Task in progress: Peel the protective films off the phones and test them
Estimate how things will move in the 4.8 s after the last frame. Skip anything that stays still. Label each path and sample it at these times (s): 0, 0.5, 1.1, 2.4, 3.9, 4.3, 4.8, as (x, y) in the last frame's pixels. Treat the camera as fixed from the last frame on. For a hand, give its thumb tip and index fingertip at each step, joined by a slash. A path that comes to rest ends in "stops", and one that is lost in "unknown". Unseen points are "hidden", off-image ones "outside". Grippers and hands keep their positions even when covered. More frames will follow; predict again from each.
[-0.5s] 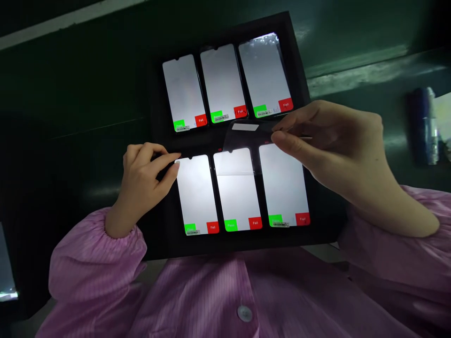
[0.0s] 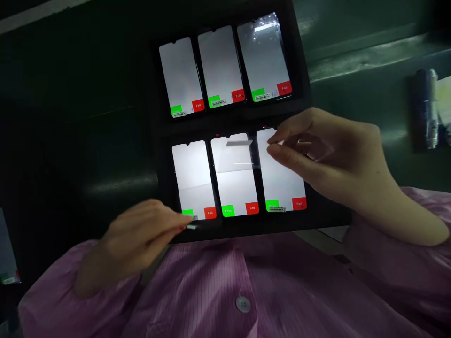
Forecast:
black foam phone tray: (229, 122) (229, 122) (229, 122) (229, 122) (233, 180) (229, 180) (232, 171)
clear protective film: (238, 153) (231, 220) stops
clear protective film: (194, 186) (172, 219) (197, 186) (189, 146) (190, 222) stops
left hand: (180, 223)/(192, 220) (123, 225)/(137, 226) (167, 148)/(174, 143) (145, 225)/(160, 215) (174, 168)/(167, 146) (222, 115)/(206, 87) (206, 91)/(196, 81)

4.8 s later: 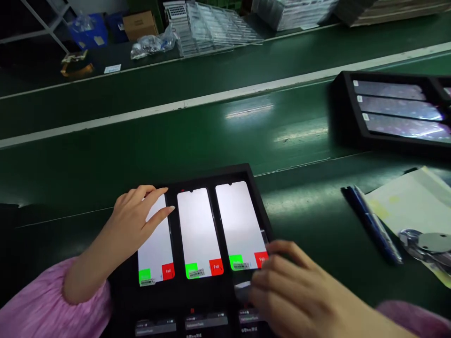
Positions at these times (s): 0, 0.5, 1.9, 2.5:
clear protective film: (241, 226) (237, 271) (227, 182) (227, 184)
left hand: (174, 212)/(171, 193) (196, 274)/(221, 289) (192, 217)/(209, 207) (194, 256)/(214, 245)

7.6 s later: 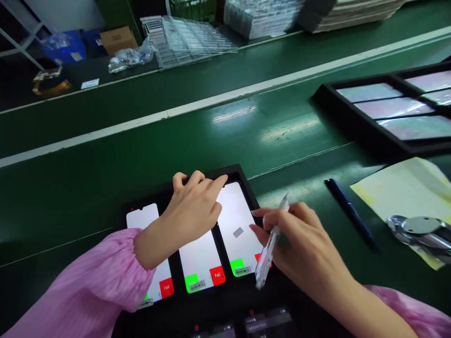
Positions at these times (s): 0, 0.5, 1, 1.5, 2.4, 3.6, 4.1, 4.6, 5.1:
clear protective film: (238, 230) (240, 242) (239, 243) (244, 238) (237, 224) stops
black smartphone: (238, 230) (241, 242) (242, 244) (245, 240) (237, 229) (234, 224) stops
white translucent pen: (272, 241) (353, 324) hidden outside hidden (262, 223) (260, 226) stops
left hand: (208, 194)/(223, 178) (250, 196)/(229, 199) (243, 200)/(231, 202) (262, 173)/(245, 198) (244, 169)/(222, 193) (175, 198)/(181, 202) (175, 197)/(179, 205) stops
right hand: (261, 219)/(265, 227) (264, 261)/(282, 282) (275, 268)/(300, 291) (247, 268)/(258, 273) unknown

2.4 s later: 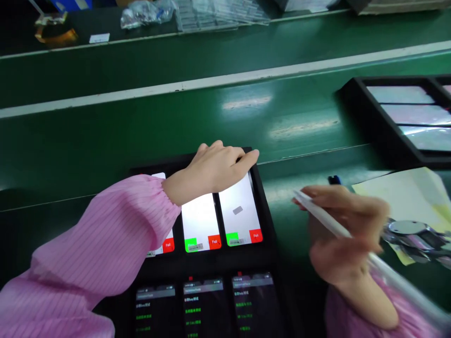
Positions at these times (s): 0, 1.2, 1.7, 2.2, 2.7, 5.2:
left hand: (259, 150)/(232, 171) (185, 170)/(188, 176) (184, 169)/(186, 178) (185, 170)/(185, 179) (184, 170)/(185, 179) (176, 188)/(179, 185)

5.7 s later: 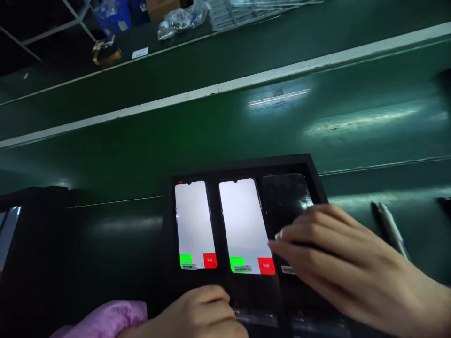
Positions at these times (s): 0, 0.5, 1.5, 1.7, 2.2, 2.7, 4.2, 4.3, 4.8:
clear protective film: (246, 227) (222, 254) (244, 178) (242, 180) (244, 185) (241, 221) stops
clear protective film: (195, 225) (195, 225) (195, 225) (195, 225) (182, 234) (169, 243) (186, 169) stops
left hand: (243, 320)/outside (175, 233)/(189, 241) (179, 185)/(181, 183) (182, 184)/(183, 182) unknown

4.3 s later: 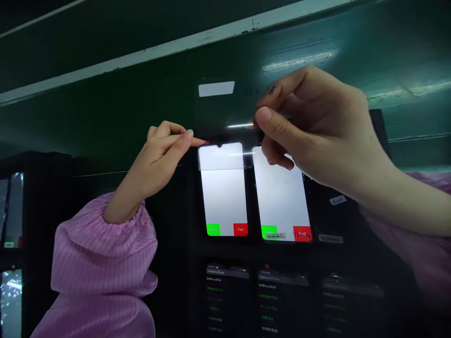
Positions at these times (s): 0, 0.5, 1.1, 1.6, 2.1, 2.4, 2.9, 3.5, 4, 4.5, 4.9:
black foam phone tray: (285, 255) (285, 255) (285, 255) (285, 255) (285, 255) (285, 255) (285, 255) (285, 255) (285, 255) (285, 255) (275, 238)
clear protective film: (222, 127) (220, 130) (221, 183) (222, 194) stops
left hand: (191, 131)/(206, 142) (194, 134)/(206, 145) (191, 157)/(202, 151) (190, 242)/(198, 219) (213, 206)/(203, 174) (208, 289)/(206, 251) outside/(212, 313) outside/(210, 334) (185, 291)/(187, 255) (202, 252)/(206, 223) outside/(180, 300)
right hand: (247, 120)/(271, 113) (245, 126)/(267, 123) (243, 211)/(223, 197) (332, 236)/(316, 222) (300, 206)/(296, 181) outside outside outside outside (288, 270)/(276, 240) outside

